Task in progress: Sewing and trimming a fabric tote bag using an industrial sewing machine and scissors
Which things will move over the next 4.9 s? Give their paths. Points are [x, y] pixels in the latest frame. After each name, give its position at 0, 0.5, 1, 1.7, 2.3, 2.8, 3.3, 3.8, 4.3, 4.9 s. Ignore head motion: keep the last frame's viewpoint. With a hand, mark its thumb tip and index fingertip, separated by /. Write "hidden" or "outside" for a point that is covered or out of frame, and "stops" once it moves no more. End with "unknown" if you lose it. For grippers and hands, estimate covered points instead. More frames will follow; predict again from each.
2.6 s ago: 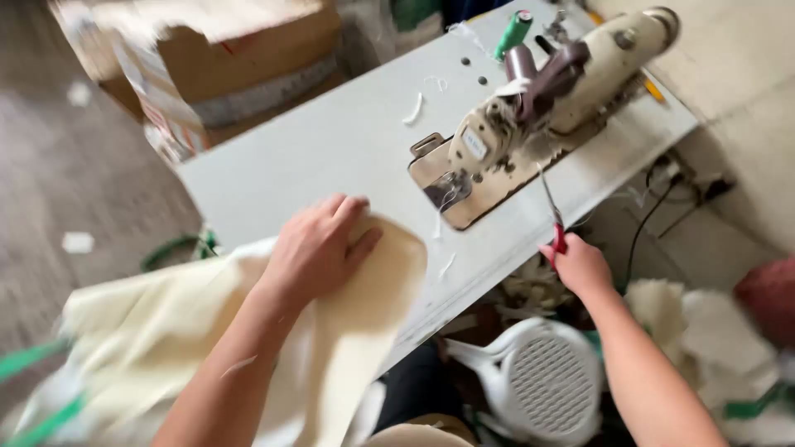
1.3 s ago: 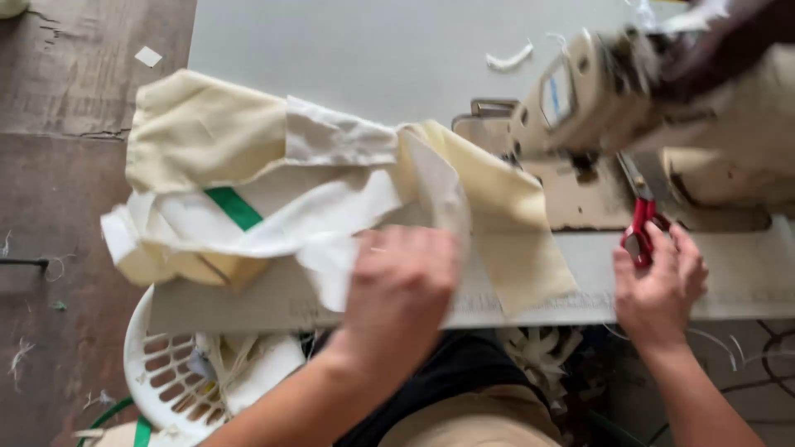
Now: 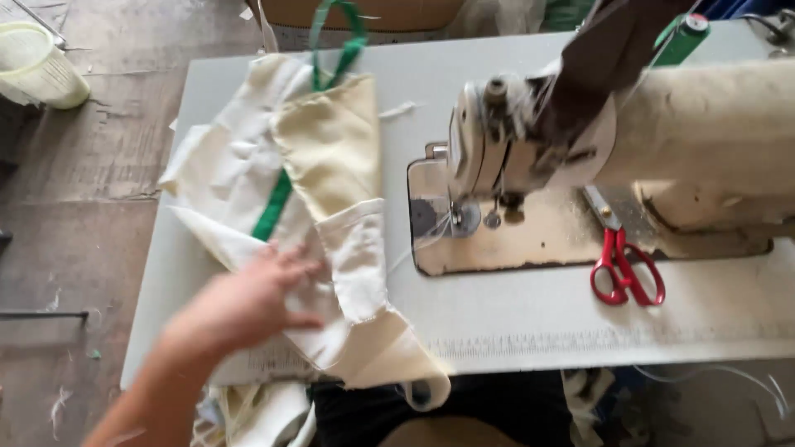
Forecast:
cream fabric tote bag with green handles: [298, 211] [292, 239] [156, 407] [254, 272] [278, 249] [279, 250] [277, 251] [272, 248] [266, 238] [274, 248]
left hand: [330, 331]/[322, 272] [296, 140]/[284, 129] [238, 443]/outside [359, 271]/[352, 202] [399, 350]/[389, 301] [405, 322]/[376, 310] [392, 323]/[387, 324] [387, 302]/[372, 249] [382, 242]/[392, 200] [378, 296]/[400, 289]

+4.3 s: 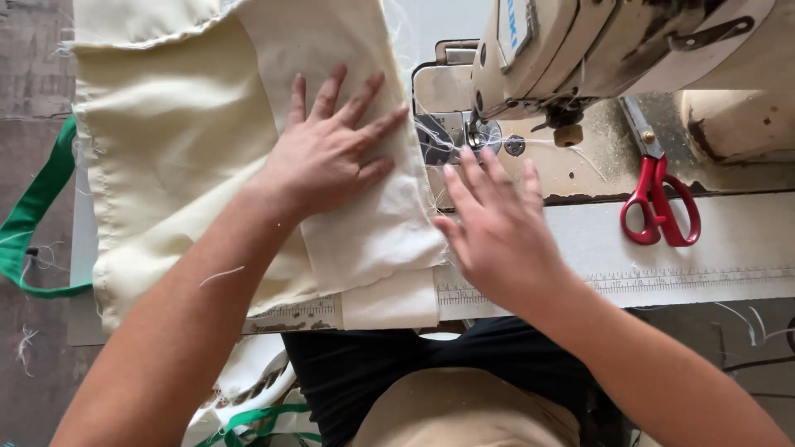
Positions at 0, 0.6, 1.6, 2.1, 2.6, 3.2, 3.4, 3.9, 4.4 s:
cream fabric tote bag with green handles: [242, 149] [255, 163] [256, 149] [276, 150] [303, 127] [322, 104] [317, 104] [320, 98] [331, 94]
left hand: [397, 160]/[408, 105] [392, 228]/[419, 219] [423, 204]/[420, 140] [438, 221]/[439, 154] [483, 197]/[469, 122] [493, 165]/[480, 102] [491, 169]/[473, 107] [493, 166]/[470, 112] [494, 164]/[478, 107]
right hand: [439, 223]/[445, 171] [429, 292]/[431, 253] [423, 253]/[427, 212] [482, 151]/[520, 192] [585, 121]/[578, 129] [504, 133]/[516, 160] [495, 141]/[500, 136] [523, 133]/[516, 133] [614, 130]/[612, 104]

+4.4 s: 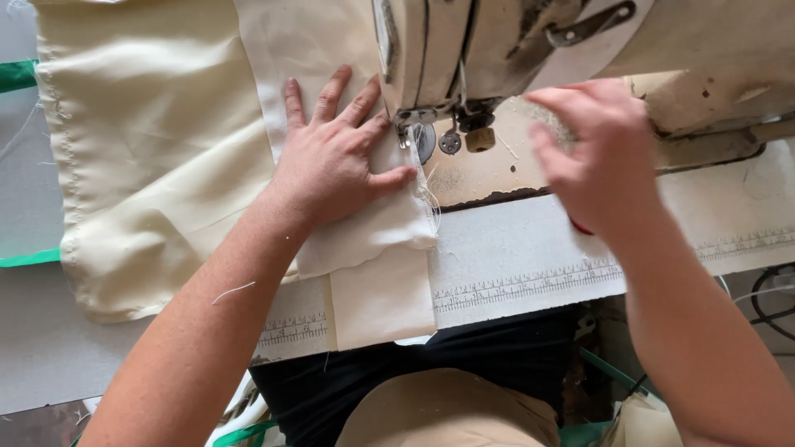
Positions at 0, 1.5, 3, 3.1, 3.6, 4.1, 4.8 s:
left hand: [415, 173]/[396, 110] [420, 201]/[404, 160] [392, 192]/[408, 173] [393, 185]/[401, 176] [400, 204]/[401, 198] [398, 213]/[410, 192] [396, 198]/[414, 172]
right hand: [535, 124]/[530, 96] [415, 269]/[430, 196] [425, 221]/[421, 189] [431, 153]/[434, 143] [413, 282]/[418, 234] [414, 279]/[420, 240] [412, 268]/[416, 221]

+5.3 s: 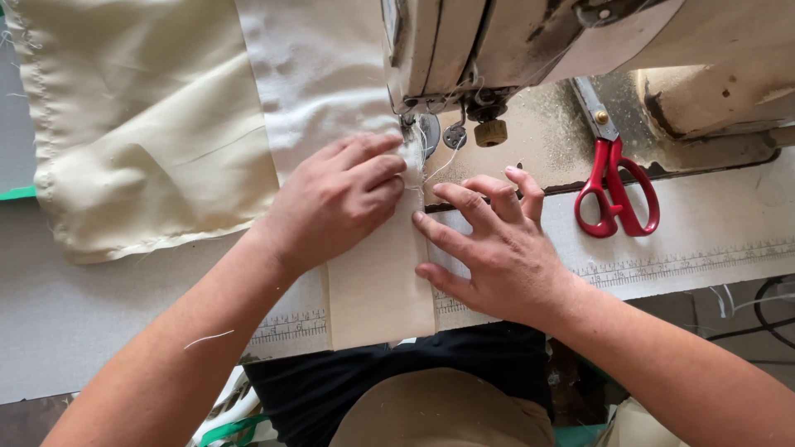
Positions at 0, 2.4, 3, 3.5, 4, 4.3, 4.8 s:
cream fabric tote bag with green handles: [217, 97] [202, 41] [205, 37] [201, 66] [198, 74] [211, 78] [222, 78]
red-handled scissors: [607, 143] [607, 143] [607, 143] [619, 137] [538, 170] [507, 157] [485, 84]
left hand: [403, 185]/[397, 185] [402, 166]/[394, 138] [418, 147]/[366, 107] [308, 59]/[295, 19] [378, 20]/outside [406, 8]/[396, 21] outside/[384, 4]

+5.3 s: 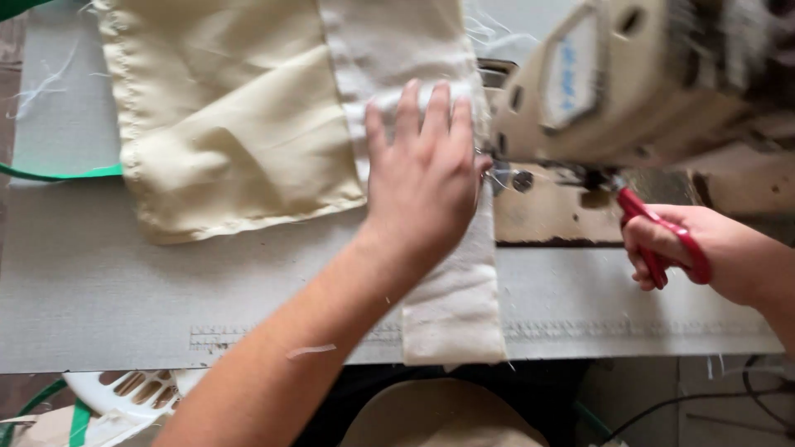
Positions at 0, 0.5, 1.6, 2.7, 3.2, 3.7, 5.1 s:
cream fabric tote bag with green handles: [304, 93] [400, 100] [419, 141] [417, 216] [398, 106] [414, 77] [318, 233]
red-handled scissors: [625, 196] [665, 256] [631, 227] [625, 213] [733, 220] [747, 216] [747, 216]
left hand: [468, 144]/[456, 109] [493, 202]/[486, 144] [489, 174]/[482, 166] [488, 205]/[490, 156] [364, 127]/[406, 55] [354, 83]/[361, 88] [445, 214]/[460, 176]
right hand: [631, 222]/[638, 255] [644, 296]/[673, 306] [635, 266]/[680, 262] [645, 252]/[646, 242] [676, 255]/[738, 266] [459, 323]/[481, 253] [482, 333]/[492, 252]

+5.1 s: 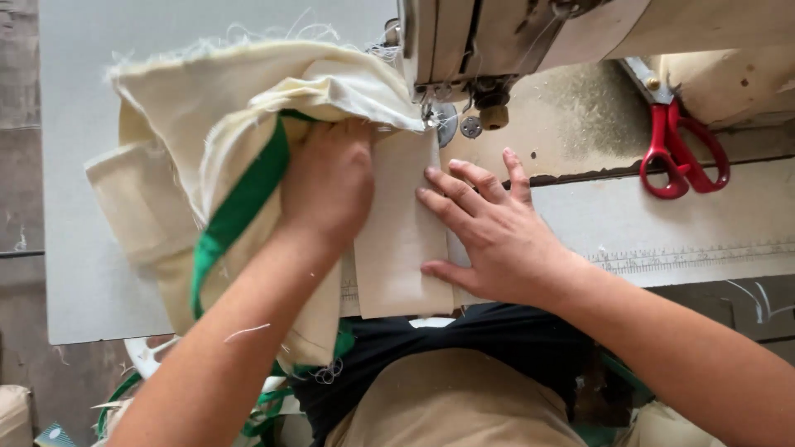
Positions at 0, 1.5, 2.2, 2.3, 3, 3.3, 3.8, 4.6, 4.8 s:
cream fabric tote bag with green handles: [255, 186] [259, 221] [292, 234] [301, 233] [296, 245] [291, 244] [288, 235] [281, 241] [264, 242]
left hand: [374, 156]/[385, 119] [341, 121]/[348, 134] [380, 97]/[358, 143] [390, 115]/[370, 154] [440, 212]/[442, 167] [437, 216]/[445, 166] [435, 207]/[447, 159] [314, 266]/[252, 186] [268, 258]/[221, 195]
right hand: [425, 265]/[422, 186] [385, 251]/[397, 182] [454, 282]/[419, 206] [451, 282]/[420, 207] [443, 260]/[433, 229] [595, 203]/[599, 169] [751, 151]/outside [466, 398]/[463, 397] outside

